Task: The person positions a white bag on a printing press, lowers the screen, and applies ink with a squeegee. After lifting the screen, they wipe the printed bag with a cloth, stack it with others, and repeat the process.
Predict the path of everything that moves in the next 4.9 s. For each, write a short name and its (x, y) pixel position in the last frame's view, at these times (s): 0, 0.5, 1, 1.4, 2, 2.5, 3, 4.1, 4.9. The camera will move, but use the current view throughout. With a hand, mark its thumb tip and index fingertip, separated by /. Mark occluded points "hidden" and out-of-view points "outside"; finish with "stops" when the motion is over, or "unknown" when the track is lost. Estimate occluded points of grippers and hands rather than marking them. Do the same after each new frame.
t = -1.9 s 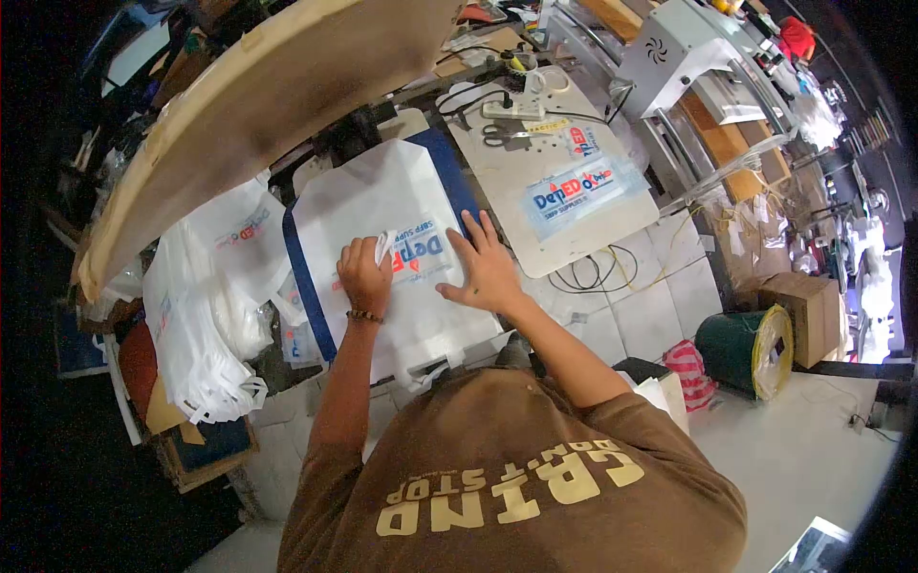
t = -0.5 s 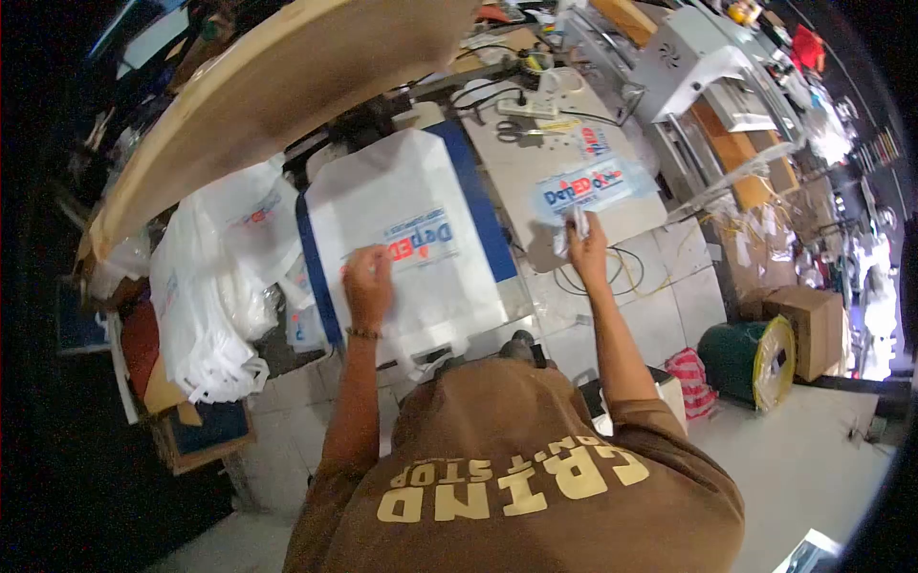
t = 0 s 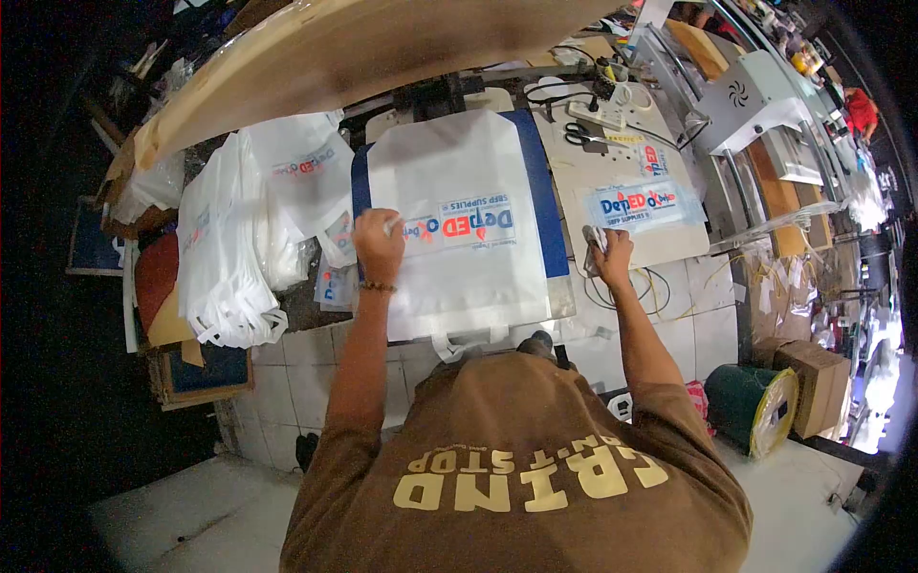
small white wiping cloth: (594, 245) (595, 245) (602, 245) (518, 292) (515, 294) (514, 294) (514, 293) (514, 293) (631, 201)
left hand: (401, 222)/(397, 215) (446, 267)/(450, 258) (498, 247)/(496, 231) (494, 227)/(491, 225) (477, 206)/(471, 206) (463, 189)/(459, 190) (460, 184)/(456, 185) (470, 192)/(467, 189) (483, 226)/(467, 191)
right hand: (594, 242)/(603, 225) (592, 239)/(603, 224) (590, 232)/(600, 235) (512, 291)/(518, 270) (510, 296)/(510, 269) (510, 295)/(511, 269) (510, 294)/(510, 268) (511, 294)/(510, 269) (619, 193)/(631, 186)

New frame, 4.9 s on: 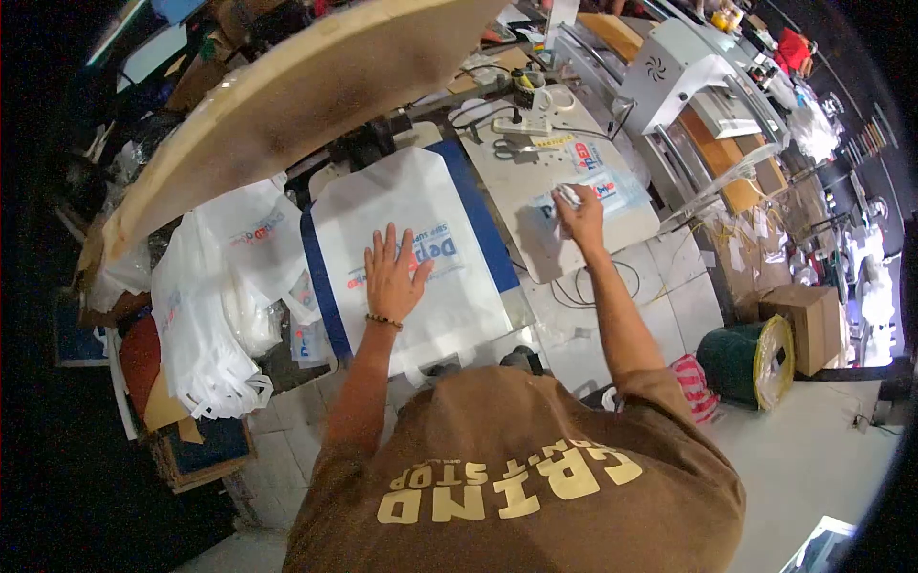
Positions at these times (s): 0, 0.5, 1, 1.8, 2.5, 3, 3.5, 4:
white tote bag with DepED logo: (255, 235) (255, 235) (255, 235) (255, 235) (248, 239) (234, 259) (171, 284) (185, 321)
left hand: (428, 258)/(407, 229) (427, 259)/(403, 229) (339, 268)/(324, 255) (336, 268)/(334, 259) (256, 271)/(238, 262) (230, 293)/(225, 275) (160, 334)/(150, 312) (167, 363)/(158, 348)
right hand: (552, 196)/(563, 186) (483, 256)/(492, 228) (483, 299)/(483, 280) (490, 284)/(488, 277) (486, 283)/(489, 277) (490, 282)/(496, 275) (493, 278)/(498, 272) (504, 276)/(507, 271)

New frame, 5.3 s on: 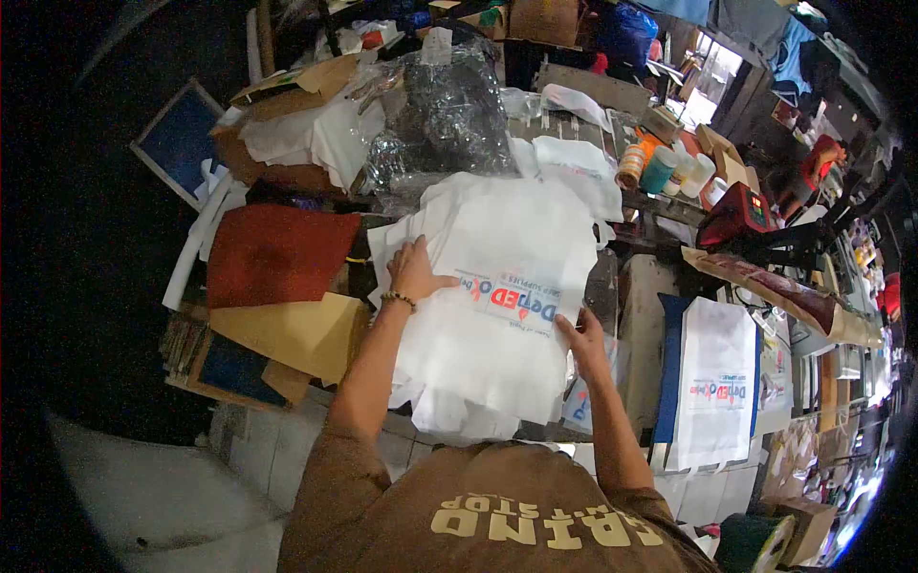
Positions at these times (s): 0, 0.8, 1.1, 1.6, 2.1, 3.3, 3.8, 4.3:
white tote bag with DepED logo: (498, 299) (487, 304) (486, 304) (497, 304) (499, 307) (550, 323) (477, 295) (458, 291)
stack of white printed tote bags: (488, 305) (480, 308) (481, 308) (492, 305) (495, 308) (526, 316) (476, 304) (461, 301)
left hand: (449, 278)/(416, 232) (440, 282)/(403, 260) (434, 274)/(389, 260) (448, 275)/(416, 249) (441, 279)/(399, 245) (498, 301)/(461, 267) (419, 282)/(411, 281) (412, 287)/(409, 288)
right hand: (557, 315)/(567, 308) (548, 310)/(569, 290) (546, 317)/(564, 303) (555, 326)/(574, 311) (565, 325)/(584, 306) (597, 355)/(596, 348) (525, 315)/(547, 302) (481, 326)/(511, 284)

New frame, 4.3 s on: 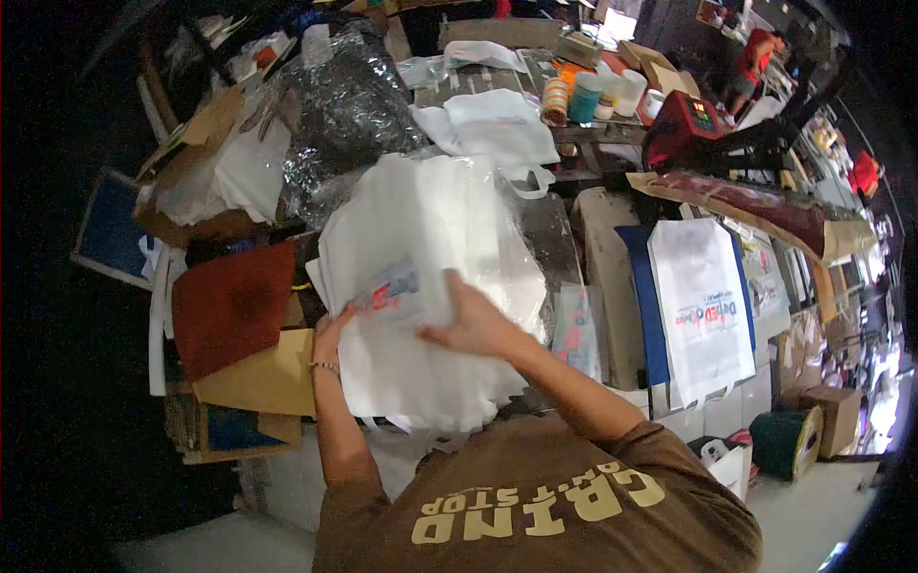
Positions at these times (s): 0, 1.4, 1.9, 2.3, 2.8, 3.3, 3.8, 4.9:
white tote bag with DepED logo: (394, 295) (415, 256) (436, 256) stops
stack of white printed tote bags: (406, 299) (413, 267) (441, 278) stops
press upper platen with tan cover: (750, 213) (750, 213) (750, 213) (750, 213) (750, 213) (750, 213) (750, 213) (738, 310)
left hand: (354, 302)/(354, 302) (365, 265)/(344, 252) (413, 287)/(392, 236) (503, 299)/(481, 251) (505, 299)/(479, 249) (492, 296)/(470, 246) (880, 223)/(894, 193) unknown
right hand: (420, 331)/(442, 274) (473, 277)/(497, 238) (562, 327)/(569, 312) (685, 310)/(707, 296) (680, 313)/(706, 299) (676, 314)/(703, 298) (678, 360)/(685, 343) (880, 403)/(890, 389)

